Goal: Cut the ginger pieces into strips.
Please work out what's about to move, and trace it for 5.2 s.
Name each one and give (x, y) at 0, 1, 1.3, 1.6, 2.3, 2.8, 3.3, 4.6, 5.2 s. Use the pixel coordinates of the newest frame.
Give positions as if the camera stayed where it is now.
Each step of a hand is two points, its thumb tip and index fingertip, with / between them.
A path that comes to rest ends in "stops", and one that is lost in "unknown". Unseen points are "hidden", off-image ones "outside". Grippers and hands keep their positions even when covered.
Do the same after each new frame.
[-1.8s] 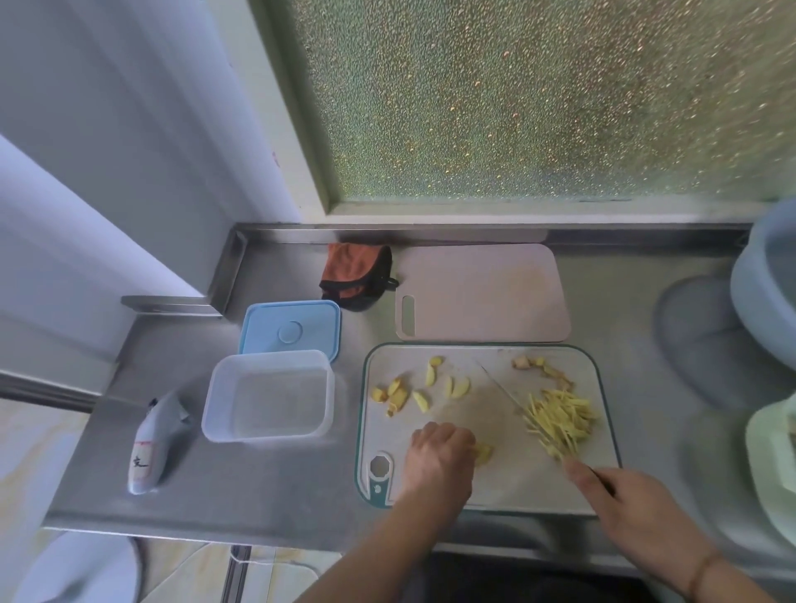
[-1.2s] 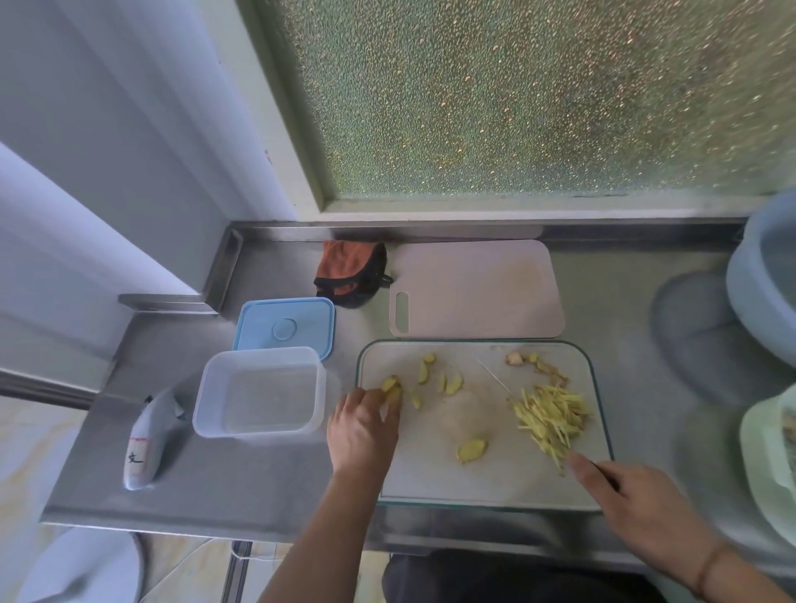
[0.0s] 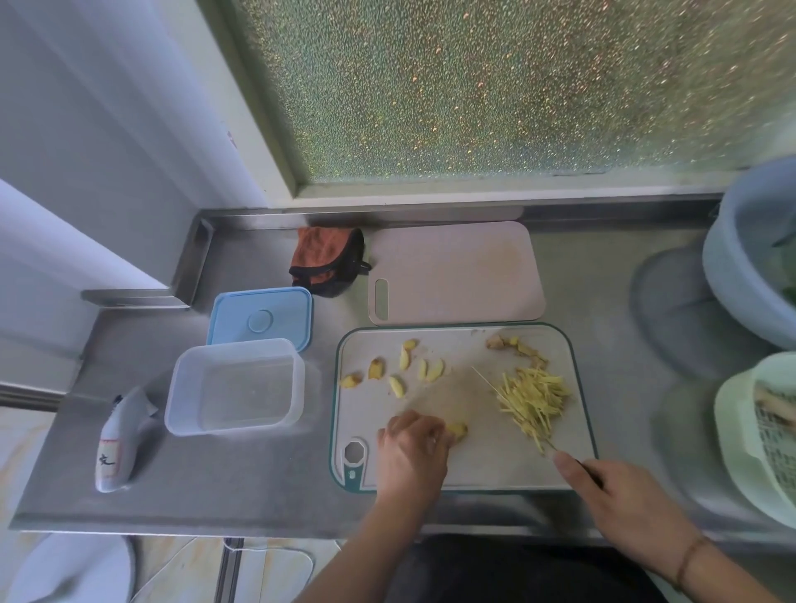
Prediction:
kitchen knife: (537, 434) (544, 436) (546, 435) (545, 436) (541, 436) (535, 439) (503, 448) (502, 425) (500, 425)
stack of ginger slices: (456, 431) (456, 431) (462, 436) (457, 434) (460, 438) (464, 434) (467, 436) hidden (472, 423)
small ginger chunk: (376, 369) (386, 390) (417, 408) (450, 427) hidden hidden hidden hidden hidden
left hand: (446, 435)/(442, 432) (398, 390)/(404, 384) (453, 442)/(460, 441) (452, 442)/(458, 429) (470, 467)/(459, 445) (460, 423)/(458, 420) (459, 431)/(462, 429) (465, 437)/(467, 428) (465, 429)/(468, 427)
right hand: (556, 457)/(603, 503) (560, 455)/(600, 503) (562, 455)/(596, 503) (564, 459)/(597, 505) (565, 459)/(599, 508) (558, 462)/(596, 508) (528, 478)/(551, 542) (572, 449)/(528, 466) (577, 450)/(527, 466)

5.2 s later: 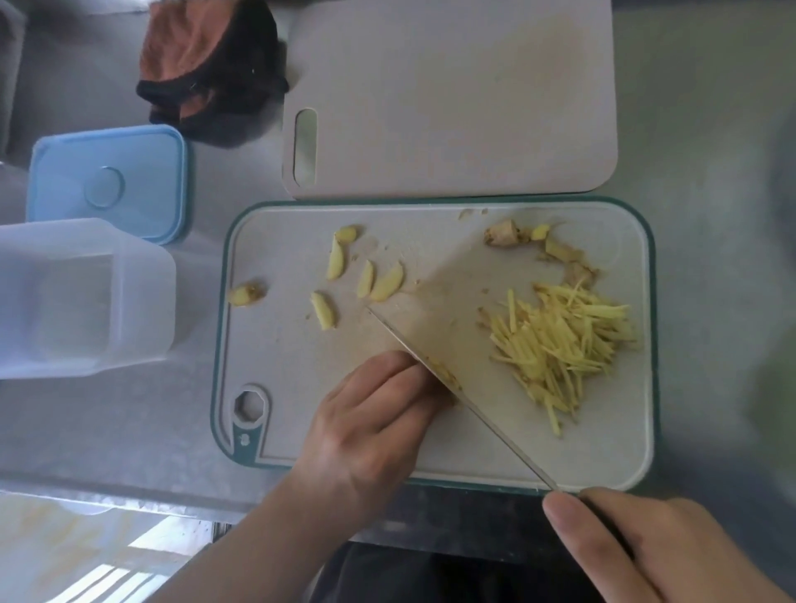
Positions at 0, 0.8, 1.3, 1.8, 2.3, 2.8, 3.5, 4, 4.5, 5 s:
kitchen knife: (480, 415) (466, 384) (476, 402) (475, 374) (474, 396) (468, 397) (473, 403) (456, 392) (464, 398) (468, 364)
stack of ginger slices: (443, 374) (453, 393) (452, 392) (448, 388) (455, 390) (452, 391) stops
right hand: (676, 588)/(525, 476) (541, 455)/(511, 491) (628, 524)/(536, 513) (560, 466)/(534, 480) (565, 495)/(532, 492) (576, 501)/(527, 491) (616, 528)/(522, 511) (564, 497)/(524, 502) (584, 515)/(524, 512) (538, 461)/(547, 490)

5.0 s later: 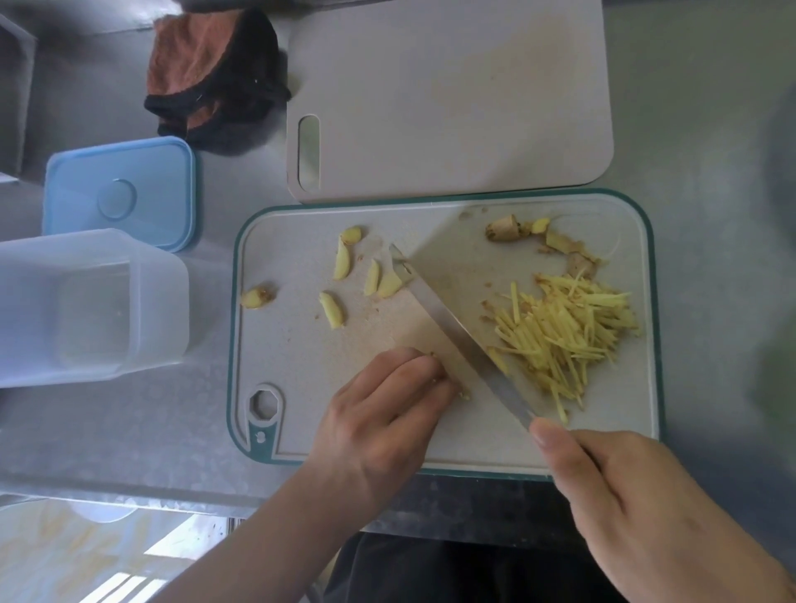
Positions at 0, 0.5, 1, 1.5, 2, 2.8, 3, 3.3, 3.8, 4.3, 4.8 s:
kitchen knife: (475, 356) (465, 387) (468, 388) (456, 369) (461, 396) (460, 395) (460, 391) (440, 361) (460, 395) (453, 356) (452, 389)
right hand: (546, 443)/(556, 475) (559, 485)/(539, 505) (562, 489)/(535, 524) (540, 456)/(528, 487) (569, 495)/(501, 512) (561, 501)/(507, 523) (560, 498)/(538, 521) (500, 428)/(564, 505) (554, 498)/(517, 519) (513, 421)/(558, 500) (536, 496)/(520, 534)

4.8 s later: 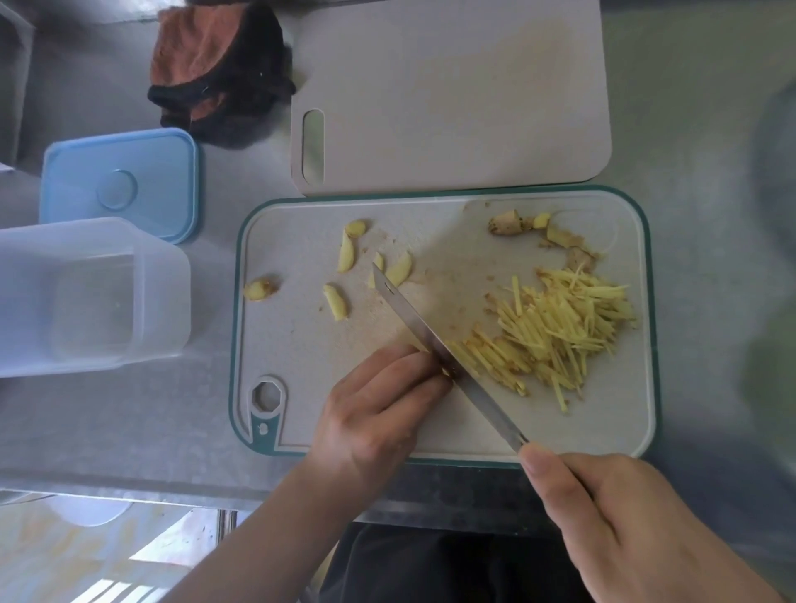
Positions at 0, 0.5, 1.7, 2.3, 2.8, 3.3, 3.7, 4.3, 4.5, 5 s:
kitchen knife: (460, 374) (444, 351) (463, 341) (457, 373) (455, 371) (434, 345) (468, 371) (530, 399) (574, 380) (624, 449)
left hand: (425, 367)/(432, 364) (430, 367)/(437, 362) (421, 366)/(434, 369) (421, 368)/(432, 369) (424, 363)/(435, 364) (423, 367)/(430, 365) (417, 372)/(425, 371) (371, 394)/(388, 396) (400, 374)/(422, 374) (590, 424)/(560, 418)
right hand: (547, 471)/(526, 515) (504, 429)/(534, 487) (522, 418)/(577, 476) (529, 461)/(555, 508) (525, 464)/(548, 493) (476, 408)/(546, 476) (553, 479)/(557, 528) (603, 458)/(647, 558) (643, 453)/(682, 554) (652, 536)/(659, 492)

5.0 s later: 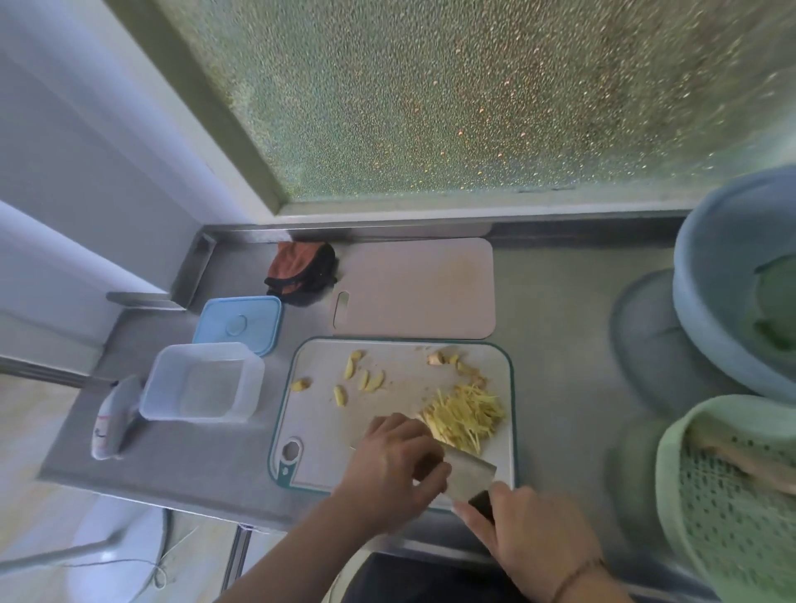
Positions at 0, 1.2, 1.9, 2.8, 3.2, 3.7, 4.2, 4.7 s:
kitchen knife: (455, 472) (433, 441) (442, 444) (431, 445) (447, 443) (458, 444) (441, 443) (442, 444)
narrow ginger slice: (363, 379) hidden hidden (353, 396) (357, 408) (363, 423) stops
left hand: (447, 463)/(440, 463) (354, 385)/(351, 395) (357, 402)/(350, 400) (350, 409)/(351, 407) (389, 444)/(376, 438) (351, 419)/(345, 426) (340, 401)/(331, 404) (351, 407)/(353, 405)
right hand: (447, 502)/(484, 508) (429, 473)/(462, 511) (442, 464)/(467, 466) (454, 511)/(491, 522) (465, 486)/(483, 524) (477, 487)/(504, 532) (466, 492)/(473, 488) (461, 506)/(487, 517)

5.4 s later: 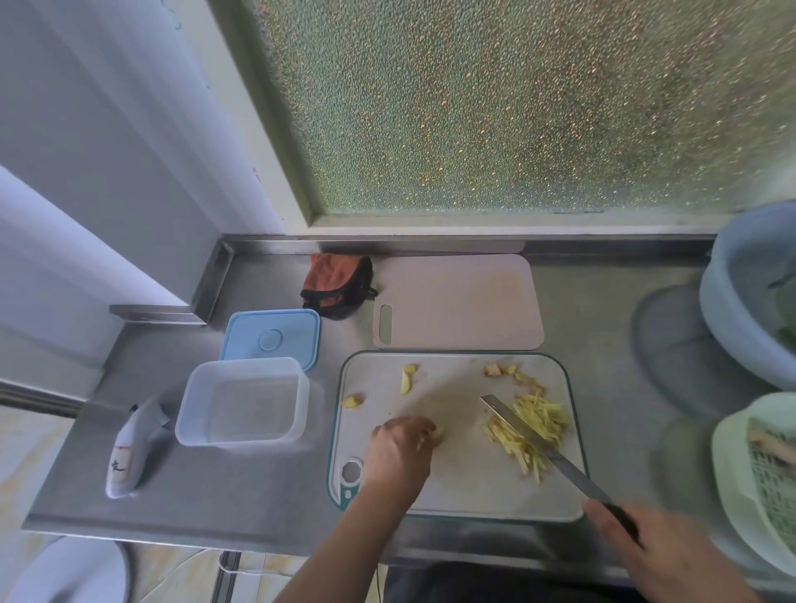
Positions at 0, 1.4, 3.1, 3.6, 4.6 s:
kitchen knife: (551, 454) (468, 443) (472, 451) (467, 430) (457, 426)
left hand: (429, 436)/(434, 429) (438, 442)/(448, 442) (447, 451)/(455, 446) stops
right hand: (605, 502)/(617, 537) (486, 460)/(489, 534) (490, 475)/(465, 496) (494, 463)/(473, 469) (494, 467)/(481, 512)

